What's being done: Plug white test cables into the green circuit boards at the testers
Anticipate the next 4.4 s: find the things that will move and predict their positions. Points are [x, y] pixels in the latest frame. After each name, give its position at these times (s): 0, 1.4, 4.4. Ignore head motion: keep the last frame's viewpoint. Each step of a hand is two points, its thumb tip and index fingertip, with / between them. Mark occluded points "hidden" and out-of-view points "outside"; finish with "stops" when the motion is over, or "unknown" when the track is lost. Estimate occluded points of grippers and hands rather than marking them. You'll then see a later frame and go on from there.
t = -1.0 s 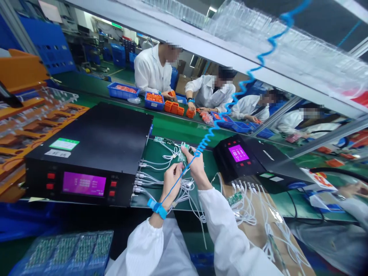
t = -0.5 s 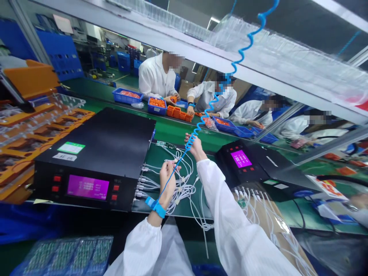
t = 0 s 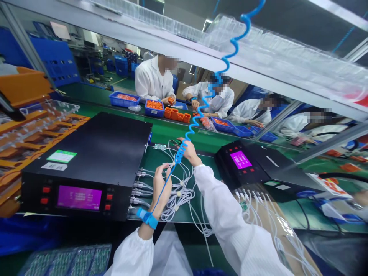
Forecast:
green circuit board: [182, 143] [206, 151] [210, 176]
white test cable: [171, 166] [193, 158] hidden
left hand: [169, 167]/[169, 164] [191, 158]/[194, 159] [212, 178]/[208, 169]
right hand: [176, 146]/[175, 141] [201, 148]/[205, 147] unknown

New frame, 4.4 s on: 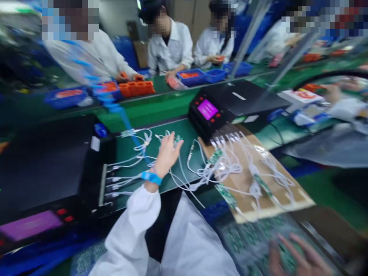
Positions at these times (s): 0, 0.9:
left hand: [179, 142]/[174, 135] [123, 147]/[122, 144]

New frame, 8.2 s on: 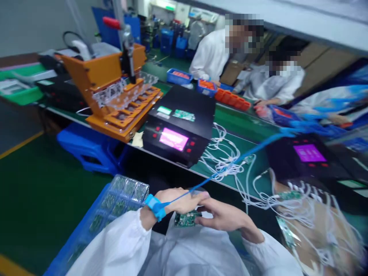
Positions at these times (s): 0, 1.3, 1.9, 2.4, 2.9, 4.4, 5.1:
green circuit board: [187, 219] [231, 112] [226, 115] [230, 112] [228, 111] [233, 103] [235, 105]
white test cable: hidden [221, 124] [234, 118] [235, 119] [237, 120] [240, 116] [240, 118]
right hand: [195, 221]/[185, 208] [219, 125]/[221, 121] [232, 118]/[231, 120] [238, 118]/[231, 121] [240, 117]/[232, 122] [244, 115]/[234, 118] [244, 116]/[234, 120]

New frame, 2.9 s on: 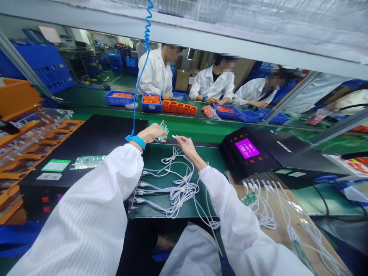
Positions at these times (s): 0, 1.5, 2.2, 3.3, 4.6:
green circuit board: [163, 131] [163, 123] [165, 125] [175, 127] [177, 132]
left hand: [171, 134]/[166, 130] [169, 121]/[165, 120] [173, 126]/[169, 125] [175, 130]/[175, 130] [174, 135]/[175, 133]

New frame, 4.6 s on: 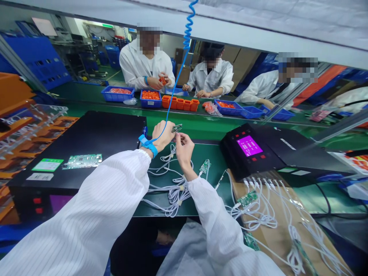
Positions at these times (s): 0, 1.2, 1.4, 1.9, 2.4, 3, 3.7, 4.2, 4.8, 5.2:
green circuit board: [176, 129] [177, 130] [175, 131] [163, 123] [167, 130] [172, 130] [175, 127] [178, 124] [178, 124] [179, 128]
white test cable: hidden hidden hidden hidden [185, 151] [189, 145] [194, 141] [192, 137] [192, 138] [191, 141]
left hand: [173, 132]/[175, 130] [174, 133]/[174, 136] [170, 135]/[172, 133] [171, 131]/[166, 131] [174, 136]/[172, 131] [183, 136]/[175, 132] [183, 128]/[177, 129] [185, 126]/[179, 127] [187, 127]/[179, 127] [185, 131]/[178, 132]
right hand: [178, 132]/[176, 135] [178, 133]/[176, 135] [174, 134]/[172, 136] [153, 144]/[152, 143] [183, 152]/[183, 153] [190, 147]/[186, 143] [191, 142]/[187, 141] [195, 137]/[191, 142] [194, 137]/[191, 144] [192, 139]/[189, 146]

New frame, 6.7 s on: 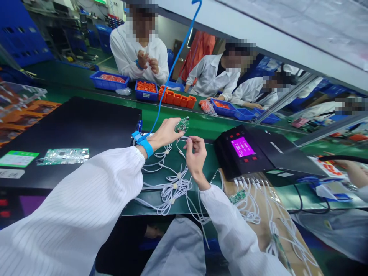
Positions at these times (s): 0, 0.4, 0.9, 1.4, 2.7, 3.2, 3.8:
green circuit board: [182, 125] [184, 127] [184, 128] [183, 126] [184, 129] [176, 126] [166, 115]
white test cable: [186, 138] [190, 134] [188, 134] [186, 133] [185, 135] [181, 130] hidden
left hand: [183, 132]/[181, 131] [185, 134]/[180, 135] [186, 133]/[178, 136] [185, 132]/[174, 134] [182, 133]/[181, 136] [174, 131]/[173, 132] [169, 121]/[169, 123]
right hand: [189, 139]/[189, 138] [191, 137]/[190, 135] [189, 135]/[188, 134] [188, 133]/[187, 133] [186, 132]/[183, 133] [182, 128]/[181, 129] [168, 143]/[167, 142]

